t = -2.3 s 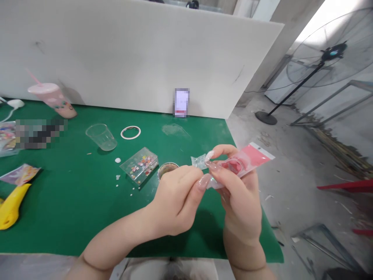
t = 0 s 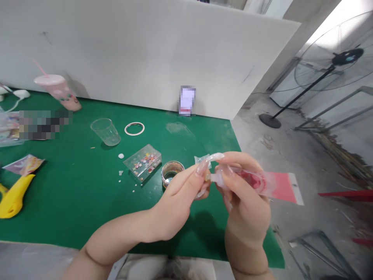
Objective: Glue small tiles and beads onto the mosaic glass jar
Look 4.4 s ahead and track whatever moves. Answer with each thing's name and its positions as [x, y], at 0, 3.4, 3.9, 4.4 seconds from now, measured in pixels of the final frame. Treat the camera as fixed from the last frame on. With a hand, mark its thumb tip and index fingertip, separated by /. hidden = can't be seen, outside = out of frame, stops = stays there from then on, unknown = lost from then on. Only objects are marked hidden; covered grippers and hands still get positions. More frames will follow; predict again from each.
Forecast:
pink glue tube: [261, 184] hidden [219, 187] [210, 178]
small yellow tile: [207, 177] [203, 180] [197, 196] [159, 202]
left hand: [206, 163]/[198, 193] [212, 164]/[193, 199] [208, 176]/[182, 218] [160, 185]/[154, 235]

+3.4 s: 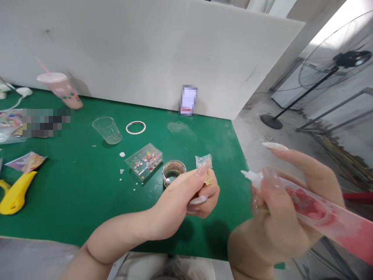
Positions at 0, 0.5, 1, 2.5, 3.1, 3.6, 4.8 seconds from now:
pink glue tube: hidden [221, 188] [213, 179] [215, 187] stops
small yellow tile: [208, 180] [203, 197] [163, 202] [197, 267] outside hidden hidden
left hand: [217, 164]/[197, 200] [214, 177]/[187, 219] [164, 184]/[158, 236] [198, 252]/outside outside unknown

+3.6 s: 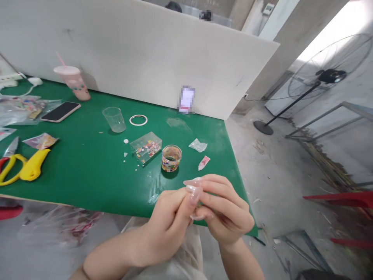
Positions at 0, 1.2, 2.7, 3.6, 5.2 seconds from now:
mosaic glass jar: [171, 159] [171, 159] [171, 159] [171, 159] [181, 181]
small yellow tile: hidden [208, 210] [207, 205] [161, 173] [158, 164]
left hand: [198, 193]/[190, 224] [201, 184]/[192, 215] [205, 190]/[211, 202] [161, 171]/[162, 182] [152, 163]/[157, 160]
right hand: [201, 213]/[193, 195] [213, 211]/[207, 198] [209, 202]/[215, 187] [205, 179]/[201, 180] [171, 210]/[205, 147]

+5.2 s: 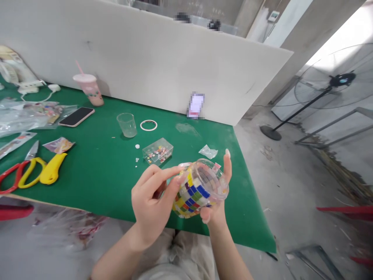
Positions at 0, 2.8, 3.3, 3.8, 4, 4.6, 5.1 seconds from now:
mosaic glass jar: [197, 190] [214, 263] [211, 259] [193, 186] [192, 176] stops
left hand: [178, 173]/[183, 171] [216, 180]/[233, 193] [210, 183]/[234, 178] [156, 185]/[162, 181] [141, 190]/[143, 185] [150, 166]/[153, 161] [153, 163]/[148, 159]
right hand: [202, 226]/[226, 156] [276, 261]/[208, 177] [275, 251]/[200, 177] [187, 190]/[206, 160] [184, 176]/[204, 157] [184, 185]/[205, 160] [203, 201]/[223, 166]

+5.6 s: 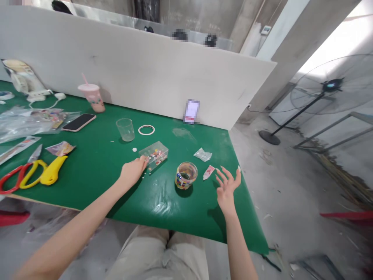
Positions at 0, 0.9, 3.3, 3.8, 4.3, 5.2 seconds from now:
pink glue tube: [208, 172] [225, 169] hidden hidden outside [206, 186]
small orange tile: hidden [169, 189] [199, 225] [199, 226] [199, 229] [168, 206]
left hand: [147, 163]/[143, 163] [171, 178]/[165, 198] [197, 201]/[196, 235] [197, 203]/[196, 239] [195, 210]/[196, 241] [172, 188]/[168, 216]
right hand: [220, 186]/[235, 169] [219, 166]/[213, 169] unknown

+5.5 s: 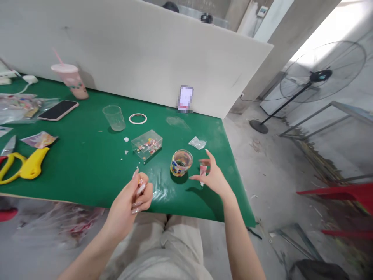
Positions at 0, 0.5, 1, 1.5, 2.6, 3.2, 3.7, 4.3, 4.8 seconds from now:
mosaic glass jar: [181, 163] [181, 163] [180, 185] [187, 187] [185, 199] [185, 209] [182, 216] [183, 214] [177, 173]
small orange tile: [140, 181] [144, 185] hidden hidden hidden [178, 177] [177, 180] [175, 183] hidden
left hand: [142, 169]/[143, 191] [146, 167]/[148, 190] [169, 168]/[168, 181] [182, 168]/[177, 177] [181, 163]/[174, 178] [165, 150]/[170, 146] [186, 173]/[192, 183] [164, 154]/[183, 163] [125, 157]/[129, 159]
right hand: [188, 178]/[205, 152] [171, 164]/[197, 157] [177, 196]/[196, 161] [181, 190]/[198, 162] [184, 191]/[196, 164] [198, 197]/[194, 163] [198, 198]/[194, 163] [198, 198]/[194, 163] [172, 176]/[196, 159]

